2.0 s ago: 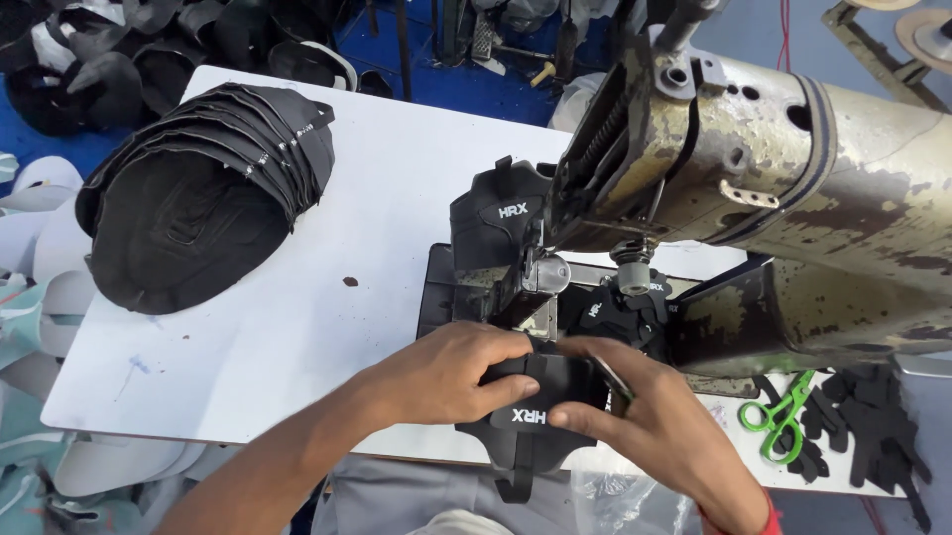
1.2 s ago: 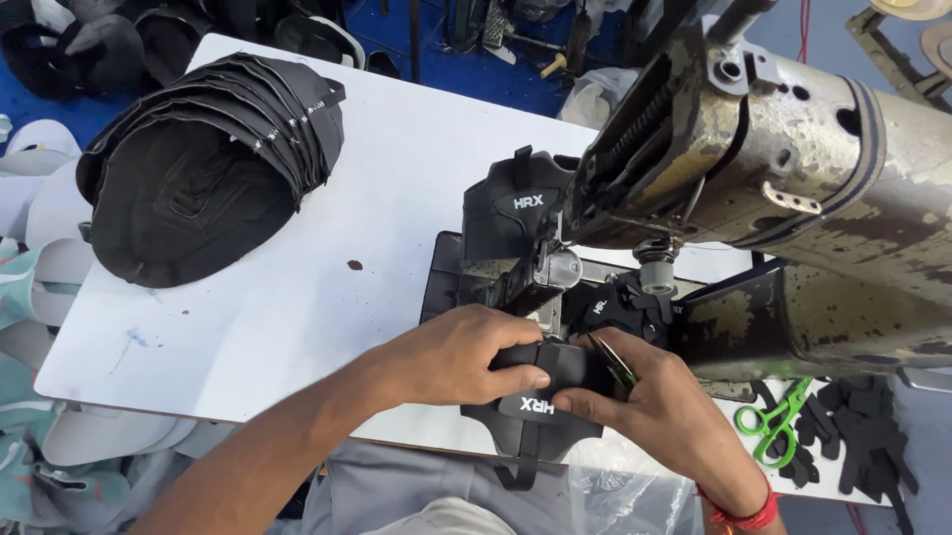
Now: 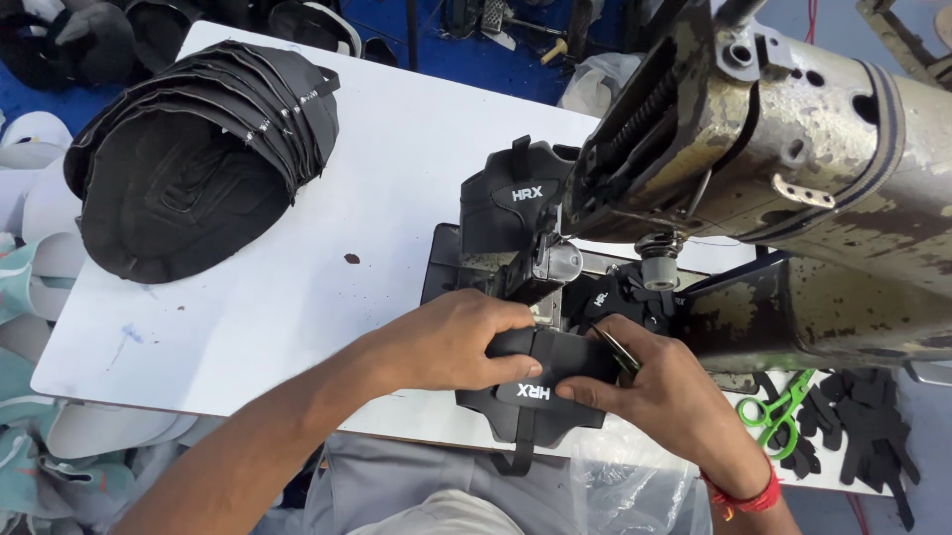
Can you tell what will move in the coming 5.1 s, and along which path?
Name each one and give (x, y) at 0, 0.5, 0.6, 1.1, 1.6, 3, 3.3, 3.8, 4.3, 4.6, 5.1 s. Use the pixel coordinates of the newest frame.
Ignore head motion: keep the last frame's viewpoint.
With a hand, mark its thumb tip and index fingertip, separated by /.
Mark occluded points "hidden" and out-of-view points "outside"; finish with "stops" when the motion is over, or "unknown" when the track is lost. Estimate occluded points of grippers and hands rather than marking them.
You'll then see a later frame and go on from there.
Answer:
black shoe upper: (530, 392) (530, 379) (530, 372) (526, 321) (519, 285) (516, 278) (521, 277) (517, 257) (511, 252) (512, 248) (504, 252)
black HRX logo patch: (533, 391) (530, 381) (530, 376) (524, 331) (520, 298) (522, 279) (519, 273) (520, 240) (515, 231) (504, 234) (509, 244)
green-handled thread snips: (619, 352) (617, 343) (616, 337) (603, 305) hidden hidden hidden (604, 276) (603, 275) (604, 281) (606, 291)
left hand: (535, 372)/(512, 350) (527, 359)/(504, 345) (528, 354)/(507, 340) (524, 301)/(511, 307) (518, 264)/(514, 269) (505, 283)/(481, 211) (525, 279)/(491, 211) (520, 251)/(516, 180) (523, 238)/(525, 188) (513, 238)/(498, 206) (513, 268)/(489, 229)
right hand: (557, 390)/(584, 348) (556, 381)/(590, 337) (559, 374)/(591, 329) (548, 329)/(584, 289) (569, 292)/(565, 276) (589, 283)/(565, 272) (571, 301)/(553, 281) (565, 268)/(580, 256) (597, 290)/(573, 256) (603, 266)/(597, 251) (585, 296)/(572, 277)

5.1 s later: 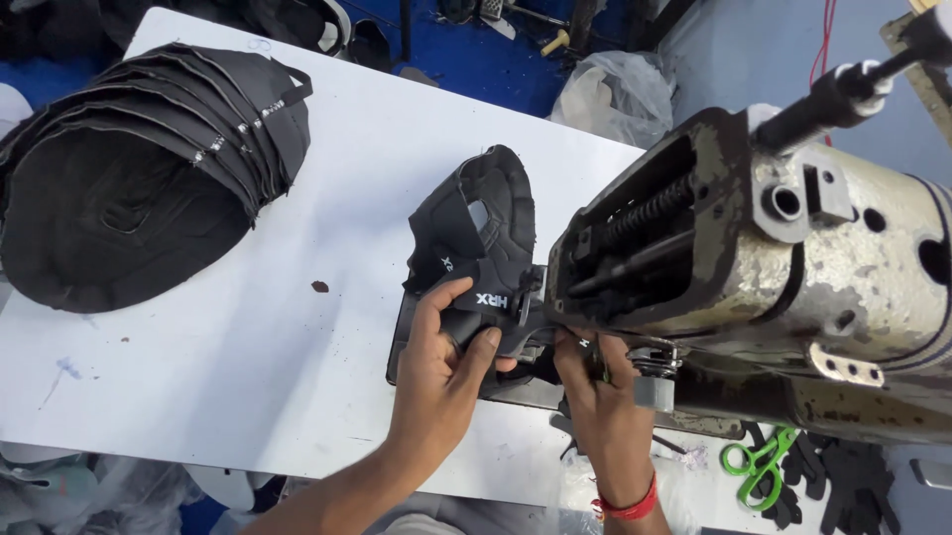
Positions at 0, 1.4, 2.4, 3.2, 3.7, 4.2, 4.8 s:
black shoe upper: (483, 320) (428, 396) (428, 396) (487, 360) (504, 367) (490, 368) (499, 363)
black shoe upper: (473, 220) (407, 206) (427, 173) (367, 40) hidden hidden hidden
black HRX logo patch: (491, 300) hidden hidden (497, 344) (509, 349) stops
green-handled thread snips: (593, 357) (477, 324) hidden (638, 397) (617, 390) (576, 379) (601, 369)
left hand: (492, 335)/(470, 283) (397, 278)/(378, 245) (389, 271)/(393, 251) (492, 398)/(498, 304) (509, 368)/(492, 324) (495, 349)/(490, 322) (500, 361)/(491, 315)
right hand: (571, 357)/(557, 340) (478, 344)/(515, 316) (447, 282)/(478, 296) (598, 404)/(590, 379) (604, 362)/(591, 343) (511, 383)/(546, 383) (550, 347)/(568, 368)

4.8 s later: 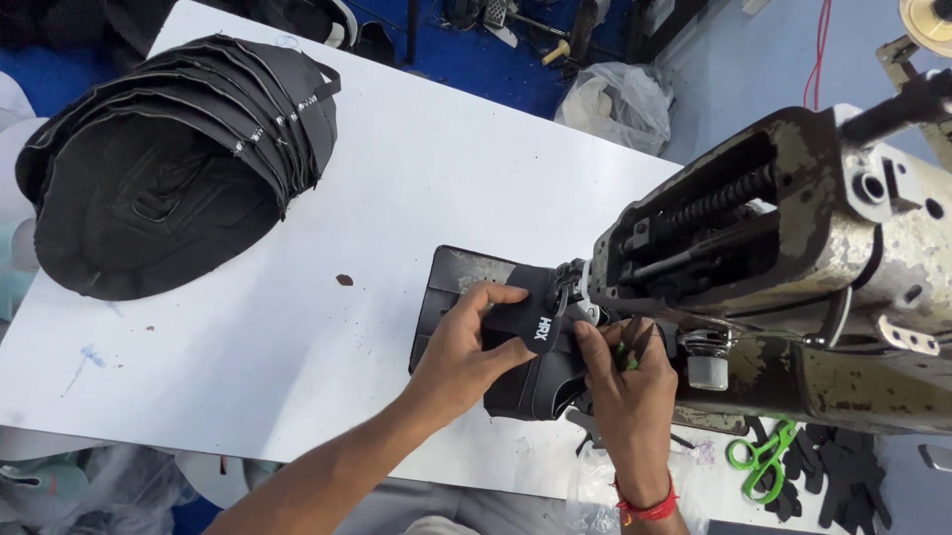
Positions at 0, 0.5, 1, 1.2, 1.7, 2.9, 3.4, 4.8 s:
green-handled thread snips: (632, 349) (629, 351) (650, 395) (650, 362) (645, 353) (643, 354) (637, 397) (623, 341)
left hand: (538, 341)/(524, 299) (548, 339)/(528, 296) (551, 343)/(529, 298) (555, 342)/(534, 298) (547, 338)/(532, 297) (546, 339)/(531, 298) (550, 340)/(531, 295) (506, 330)/(505, 289)
right hand: (583, 329)/(599, 349) (581, 328)/(600, 346) (662, 341)/(634, 332) (602, 350)/(596, 340) (588, 346)/(587, 342) (587, 348)/(593, 344) (624, 339)/(605, 339) (565, 342)/(584, 320)

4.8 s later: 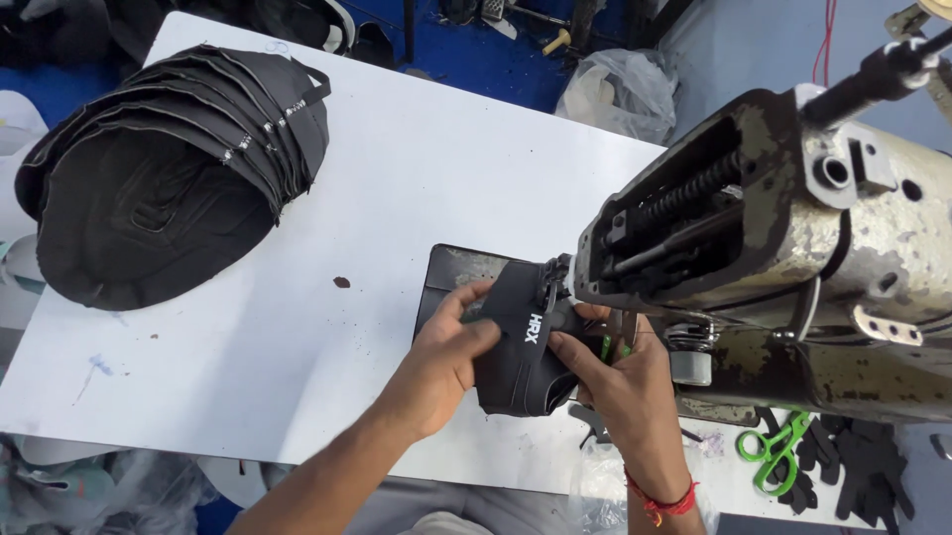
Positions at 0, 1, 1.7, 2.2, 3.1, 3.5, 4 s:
black shoe upper: (524, 339) (527, 331) (526, 325) (527, 304) (527, 292) (526, 276) (519, 270)
black HRX logo patch: (533, 328) (536, 327) (535, 311) (537, 295) (540, 286) (539, 259) (531, 256)
green-handled thread snips: (617, 336) (622, 347) (622, 326) (627, 332) (597, 354) (583, 364) (605, 350)
left hand: (496, 328)/(497, 287) (524, 327)/(533, 309) (526, 308)/(536, 293) (529, 293)/(537, 274) (532, 316)/(535, 267) (537, 288)/(530, 238) (532, 289)/(513, 247)
right hand: (558, 338)/(578, 315) (568, 340)/(582, 314) (593, 354)/(568, 307) (584, 320)/(593, 312) (534, 373)/(550, 333) (561, 333)/(572, 295) (573, 326)/(577, 289)

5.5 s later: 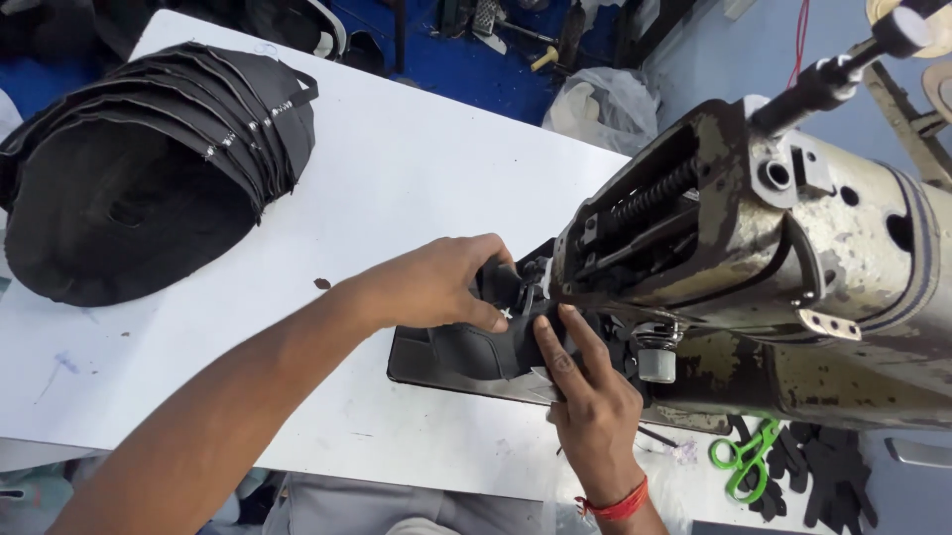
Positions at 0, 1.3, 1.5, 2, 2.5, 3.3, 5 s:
black shoe upper: (491, 327) (506, 292) (511, 287) (514, 274) (526, 265) (508, 276) (528, 306)
black HRX logo patch: hidden hidden hidden hidden (542, 256) (519, 266) (541, 296)
green-handled thread snips: hidden (576, 385) (577, 381) (576, 366) (515, 422) (502, 428) (721, 440)
left hand: (500, 327)/(496, 279) (526, 274)/(552, 245) (527, 274)/(555, 249) (543, 260)/(590, 226) (545, 265)/(553, 228) (529, 189)/(521, 229) (38, 412)/(30, 395)
right hand: (572, 381)/(540, 318) (574, 340)/(568, 314) (578, 340)/(571, 313) (577, 335)/(573, 310) (500, 413)/(501, 396) (491, 427)/(493, 407) (678, 409)/(678, 395)

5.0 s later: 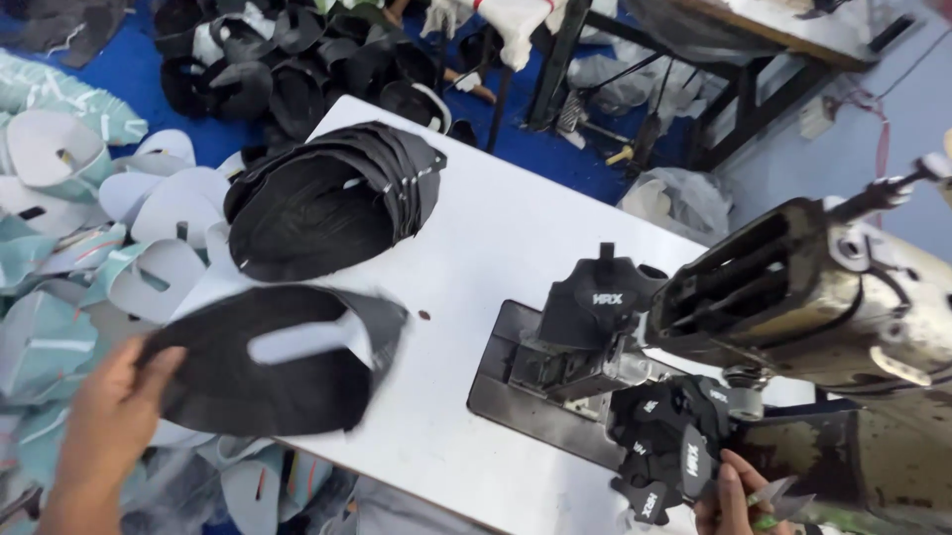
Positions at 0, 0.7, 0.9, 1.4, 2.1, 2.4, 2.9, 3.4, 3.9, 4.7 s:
black shoe upper: (271, 361) (487, 421) (569, 519) (564, 501) (577, 489) (577, 490) (573, 485) (568, 488) (568, 491) (568, 483)
black HRX logo patch: (693, 461) (675, 517) outside (626, 523) (573, 530) (580, 525) (572, 513) (571, 500) (571, 503) (568, 491)
green-handled thread snips: (771, 505) (737, 518) (723, 523) (688, 509) (654, 517) (657, 500) (671, 499) (649, 470) (649, 474) (648, 463)
left hand: (175, 352)/(169, 340) (494, 512)/(502, 453) outside/(548, 508) (576, 508)/(567, 452) (574, 485)/(581, 462) (587, 500)/(577, 474) (588, 482)/(583, 463) (585, 472)/(571, 446) (584, 474)/(574, 453) (576, 468)/(569, 438)

